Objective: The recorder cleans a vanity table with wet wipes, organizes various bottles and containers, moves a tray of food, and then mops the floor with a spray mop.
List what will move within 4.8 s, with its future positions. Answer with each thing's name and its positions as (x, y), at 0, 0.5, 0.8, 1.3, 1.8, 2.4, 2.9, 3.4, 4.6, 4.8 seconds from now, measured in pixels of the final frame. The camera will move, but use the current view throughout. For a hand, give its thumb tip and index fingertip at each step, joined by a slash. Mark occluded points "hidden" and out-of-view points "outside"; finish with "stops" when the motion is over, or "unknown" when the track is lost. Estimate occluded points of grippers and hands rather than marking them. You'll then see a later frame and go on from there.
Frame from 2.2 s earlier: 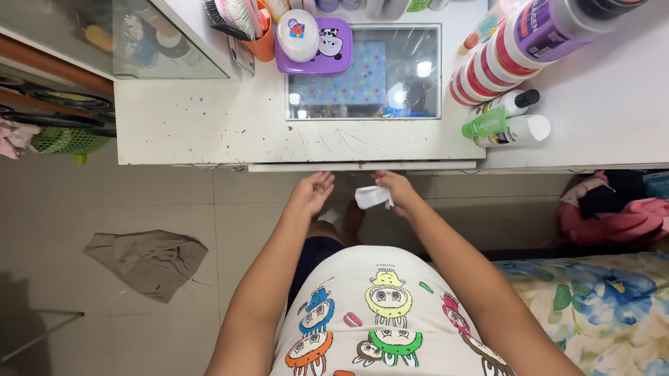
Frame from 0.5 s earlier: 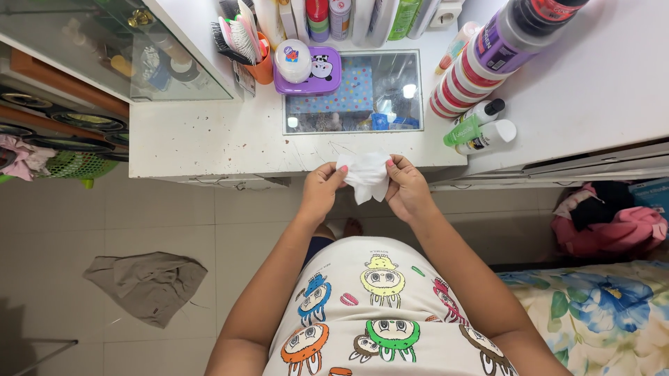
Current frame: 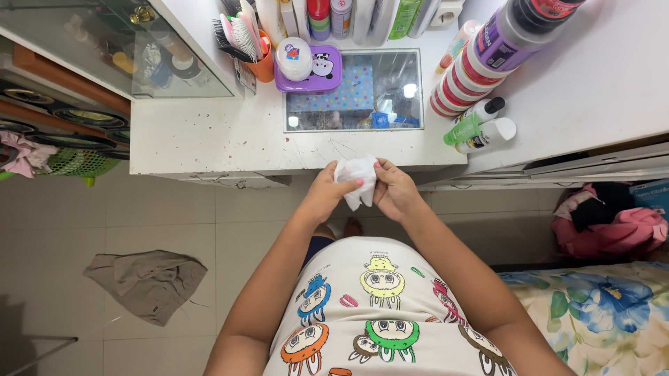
white wet wipe: (356, 180) (345, 179) (342, 178) (347, 167) (356, 169) (384, 143) (404, 109) (394, 96) (400, 72) (416, 87)
left hand: (358, 179)/(353, 165) (323, 156)/(330, 162) (312, 153)/(321, 159) (299, 147)/(307, 154) (314, 143)/(316, 151) (368, 96)/(360, 100) (392, 81)/(395, 64) (366, 102)/(371, 93) (399, 52)/(402, 37) (446, 28)/outside
right hand: (379, 163)/(370, 160) (354, 189)/(350, 180) (365, 179)/(351, 170) (390, 168)/(392, 164) (397, 164)/(398, 163) (418, 159)/(419, 158) (425, 154)/(439, 142) (381, 111)/(391, 87) (379, 87)/(400, 62) (381, 69)/(403, 51)

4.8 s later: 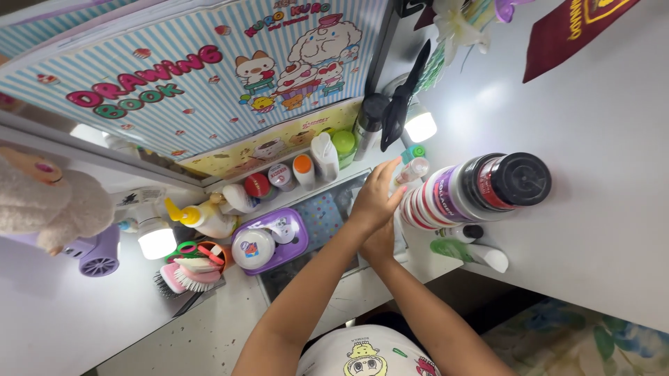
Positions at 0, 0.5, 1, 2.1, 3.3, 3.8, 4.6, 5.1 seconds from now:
white wet wipe: (393, 232) (364, 204) (384, 170) (374, 173) (355, 211) (353, 211) (363, 214) (339, 214)
small clear pink bottle: (412, 172) (407, 168) (353, 186) (342, 192) (428, 163) (427, 169) stops
left hand: (404, 189)/(397, 159) (414, 177)/(408, 153) (363, 193)/(352, 169) (354, 201)/(340, 177) (431, 176)/(430, 152) (424, 177)/(427, 148) (344, 259)/(339, 239) (312, 275)/(308, 262)
right hand: (350, 223)/(365, 197) (354, 212)/(376, 185) (363, 177)/(390, 160) (346, 191)/(363, 162) (349, 237)/(357, 208) (349, 237)/(356, 210) (353, 236)/(354, 209) (327, 228)/(322, 202)

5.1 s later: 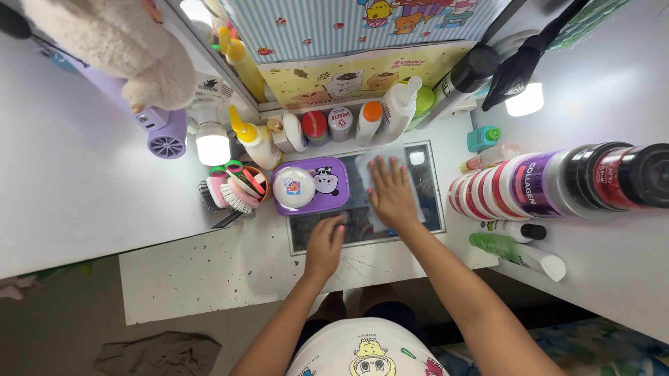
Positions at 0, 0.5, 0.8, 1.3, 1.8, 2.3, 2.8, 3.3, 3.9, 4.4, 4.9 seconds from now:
white wet wipe: (387, 180) (382, 181) (379, 184) (365, 180) (329, 184) (301, 201) (299, 247) (330, 266) (448, 252) (427, 217) (422, 198)
purple panda box with round white jar: (310, 185) (311, 187) (312, 189) (312, 221) (291, 244) (257, 268) (233, 270) (228, 266) stops
left hand: (345, 231)/(344, 218) (324, 209)/(327, 216) (320, 210)/(324, 215) (316, 247)/(319, 251) (296, 267)/(301, 269) (260, 294)/(265, 295) (230, 295)/(234, 298) (214, 296)/(229, 295) (265, 307)/(279, 314) (298, 303)/(312, 311) (428, 234)/(421, 213)
right hand: (370, 191)/(373, 162) (365, 190)/(372, 163) (363, 193)/(369, 165) (350, 194)/(353, 166) (318, 198)/(314, 169) (291, 213)/(281, 186) (300, 277)/(280, 254) (333, 299)/(322, 270) (430, 267)/(451, 245) (414, 235)/(428, 207) (408, 225)/(416, 194)

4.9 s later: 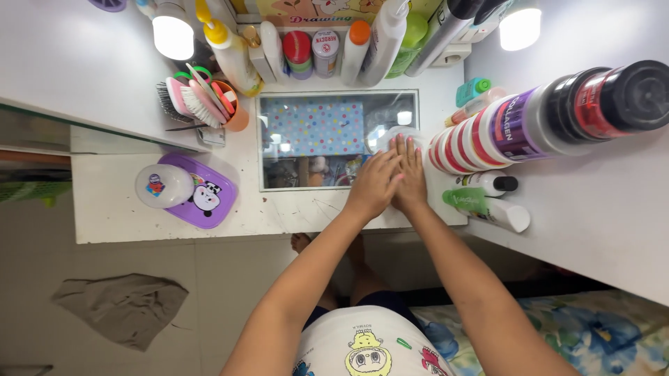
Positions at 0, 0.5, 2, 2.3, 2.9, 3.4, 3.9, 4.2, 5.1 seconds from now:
white wet wipe: (400, 144) (364, 146) (420, 205) (398, 168) (337, 124) (280, 133) (262, 203) (262, 222) (258, 237)
left hand: (400, 175)/(396, 154) (382, 177)/(375, 147) (441, 242)/(433, 202) (418, 203)/(406, 166) (355, 148)/(327, 114) (301, 157)/(263, 134) (291, 220)/(249, 203) (282, 236)/(251, 219) (155, 214)/(146, 208)
right hand: (383, 171)/(395, 139) (348, 177)/(346, 146) (405, 231)/(418, 200) (385, 199)/(390, 168) (327, 154)/(320, 122) (281, 170)/(264, 142) (273, 230)/(249, 209) (278, 239)/(256, 223) (243, 214)/(245, 207)

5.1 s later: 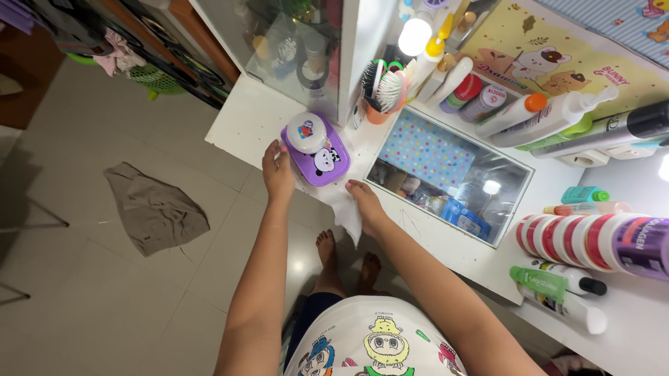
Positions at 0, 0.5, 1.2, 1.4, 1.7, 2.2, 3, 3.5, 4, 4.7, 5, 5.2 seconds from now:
white wet wipe: (345, 212) (319, 199) (336, 204) (362, 214) (403, 203) (415, 200) (436, 196) (432, 230) (468, 248) (483, 258) (498, 255) (496, 241)
purple panda box with round white jar: (315, 148) (314, 148) (334, 153) (359, 162) (397, 157) (424, 133) stops
left hand: (283, 149)/(275, 142) (295, 119)/(295, 111) (321, 131)/(318, 123) (349, 140)/(347, 134) (391, 143)/(386, 137) (417, 121)/(409, 115) (435, 180)/(428, 144) (430, 206)/(426, 209) (468, 228)/(465, 225) (487, 243)/(487, 240) (490, 236)/(490, 231) (466, 245)/(467, 240)
right hand: (347, 188)/(345, 183) (323, 173)/(346, 167) (348, 179)/(371, 161) (375, 188)/(397, 172) (416, 183)/(432, 168) (452, 151)/(467, 134) (444, 185)/(457, 163) (434, 235)/(439, 218) (490, 258)/(486, 254) (506, 257)/(505, 249) (526, 263)/(528, 259) (509, 275)/(515, 270)

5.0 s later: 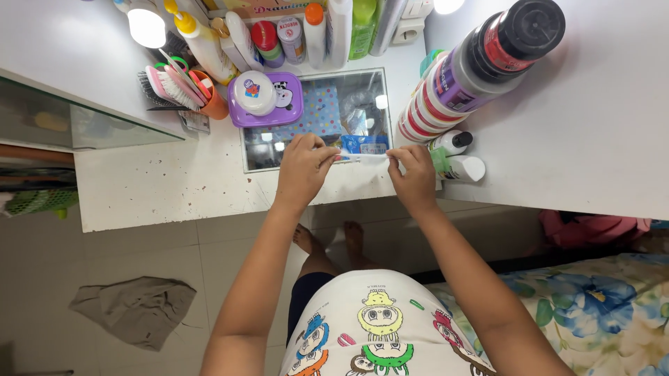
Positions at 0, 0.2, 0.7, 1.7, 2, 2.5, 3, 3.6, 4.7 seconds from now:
white wet wipe: (361, 170) (357, 158) (358, 173) (370, 135) (364, 113) (379, 82) (390, 60) (370, 81) (356, 185)
left hand: (338, 160)/(337, 155) (335, 178)/(333, 173) (357, 198)/(348, 173) (373, 165)/(370, 138) (362, 140)/(360, 116) (372, 109)/(376, 82) (388, 100)/(392, 70) (369, 114)/(371, 88) (360, 212)/(344, 186)
right hand: (391, 160)/(389, 156) (387, 178)/(386, 172) (362, 202)/(365, 172) (378, 163)/(387, 135) (367, 139)/(378, 109) (370, 96)/(395, 81) (378, 66)/(399, 57) (366, 100)/(378, 82) (371, 207)/(372, 180)

